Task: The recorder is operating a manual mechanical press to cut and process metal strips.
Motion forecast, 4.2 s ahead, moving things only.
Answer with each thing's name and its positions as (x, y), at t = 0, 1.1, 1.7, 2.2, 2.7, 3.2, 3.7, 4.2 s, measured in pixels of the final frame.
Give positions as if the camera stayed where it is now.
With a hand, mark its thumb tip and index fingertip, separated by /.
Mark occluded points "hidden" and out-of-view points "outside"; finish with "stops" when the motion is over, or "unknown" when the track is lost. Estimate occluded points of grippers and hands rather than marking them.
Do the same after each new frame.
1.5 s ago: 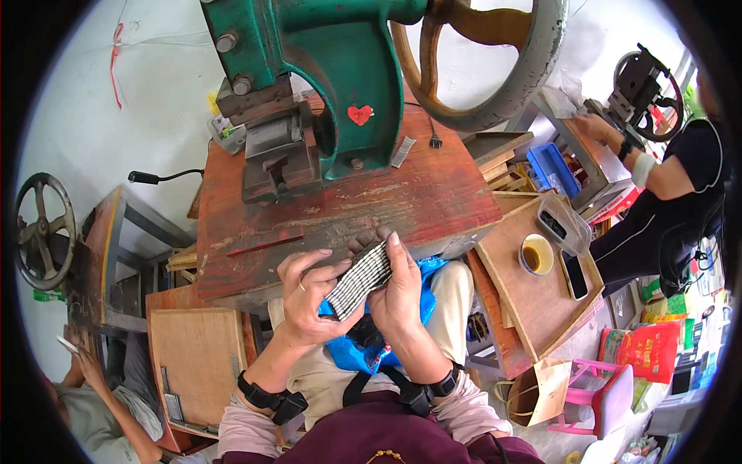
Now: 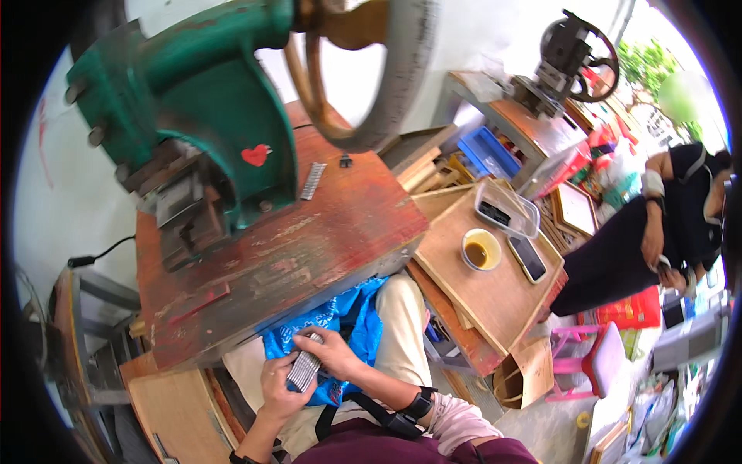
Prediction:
stack of metal strips: hidden (187, 459) (186, 456) (185, 441) (230, 311) (221, 298) (170, 187) (162, 193)
flat red metal bar: (199, 305) (199, 305) (199, 305) (199, 305) (199, 305) (199, 305) (199, 305) (189, 283)
left hand: (312, 376)/(295, 363) outside (191, 461)/(179, 461) (184, 446)/(183, 444) (243, 328)/(230, 300) (232, 315)/(208, 278) (181, 194)/(143, 167) (183, 300)/(173, 281)
right hand: (297, 338)/(293, 337) (337, 357)/(337, 349) (338, 356)/(335, 350) (322, 354)/(321, 339) (253, 311)/(233, 269) (255, 300)/(237, 258) (210, 179)/(216, 133) (211, 170)/(213, 138)

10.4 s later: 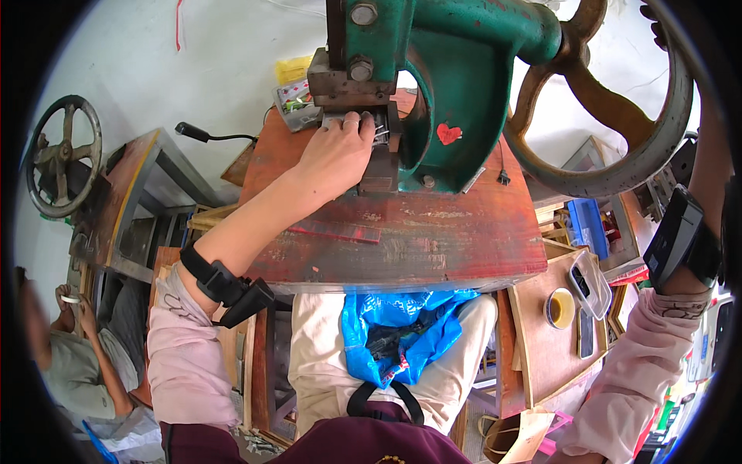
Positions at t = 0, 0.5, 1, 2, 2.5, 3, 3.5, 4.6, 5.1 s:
stack of metal strips: (365, 128) (381, 346) hidden hidden hidden hidden hidden hidden hidden
stack of metal strips: hidden hidden (234, 404) (235, 401) (234, 399) (214, 374) (386, 257) stops
left hand: (362, 150)/(360, 118) (383, 329)/(385, 332) (298, 324)/(302, 318) (249, 408)/(235, 390) (243, 406)/(233, 390) (227, 383)/(217, 370) (360, 278)/(372, 243) (350, 267)/(352, 221) (351, 268)/(353, 224)

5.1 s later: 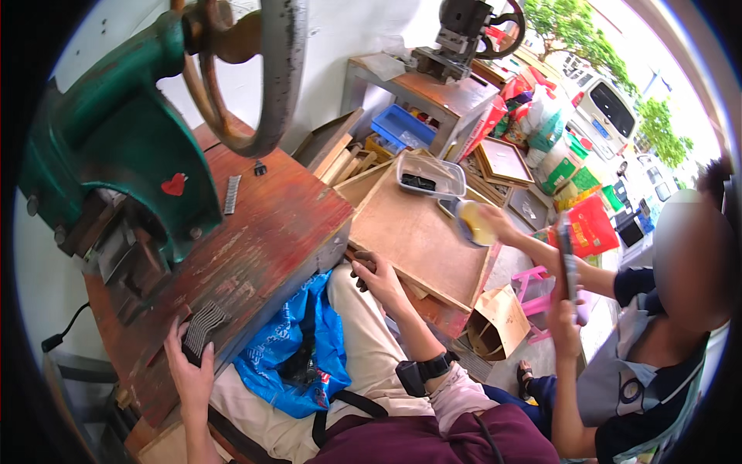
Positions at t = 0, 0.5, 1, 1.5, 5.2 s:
stack of metal strips: (204, 327) (216, 318) (132, 269) (121, 236) (124, 242)
left hand: (205, 350)/(176, 318) (217, 340)/(188, 314) (136, 290)/(84, 277) (117, 291)/(88, 283) (167, 366)/(147, 348)
right hand: (349, 264)/(350, 255) (231, 330)/(197, 293) (145, 275)/(137, 203) (139, 222)/(132, 180) unknown

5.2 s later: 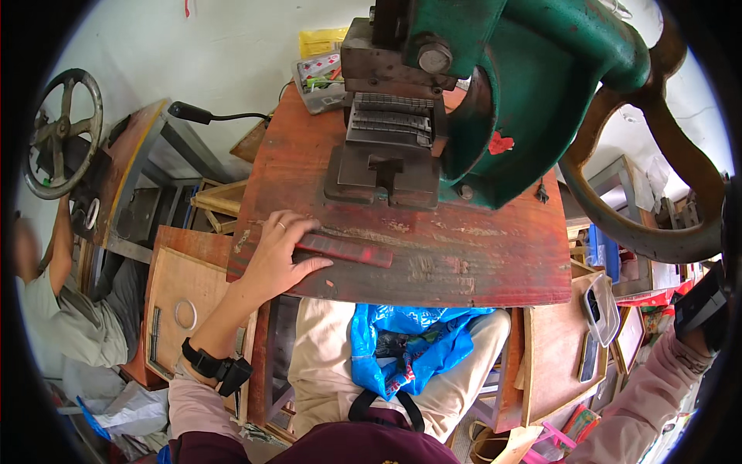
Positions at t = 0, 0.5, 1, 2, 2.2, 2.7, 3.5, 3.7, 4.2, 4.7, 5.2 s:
stack of metal strips: (391, 119) (392, 123) (347, 138) (381, 315) (379, 315) (391, 324) hidden hidden hidden hidden hidden
left hand: (314, 253)/(315, 223) (376, 151)/(356, 102) (352, 160)/(326, 143) (378, 327)/(362, 327) (378, 327)/(361, 326) (393, 340)/(375, 334) (171, 351)/(163, 347) (167, 343)/(158, 338) (184, 350)/(178, 341) (226, 358)/(220, 347) (233, 368)/(236, 354)

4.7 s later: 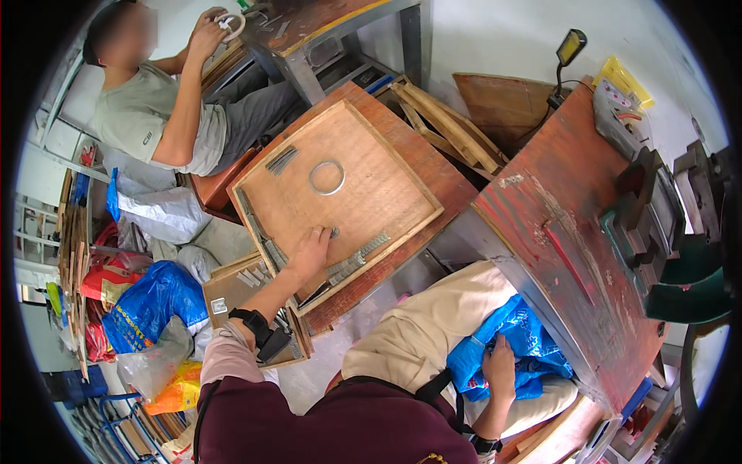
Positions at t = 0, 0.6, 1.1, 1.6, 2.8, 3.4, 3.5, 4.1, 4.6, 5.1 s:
bunch of loose metal strips: (355, 260) (355, 255) (356, 254) (356, 254) (369, 241) (369, 241) (369, 241) (374, 237) (366, 223) (362, 210)
left hand: (327, 244)/(329, 230) (329, 259)/(342, 248) (336, 266)/(342, 261) (345, 273)/(346, 265) (326, 270)/(326, 256) (314, 288)/(317, 278) (318, 271)/(320, 262) (369, 253)/(366, 224) (361, 243)/(359, 213) (358, 221)/(351, 201)
right hand: (489, 348)/(496, 339) (480, 357)/(489, 343) (477, 358)/(490, 346) (477, 361)/(490, 347) (485, 357)/(488, 342) (482, 363)/(488, 347) (481, 362)/(488, 346) (483, 362)/(487, 345) (480, 364)/(489, 351) (473, 362)/(487, 349)

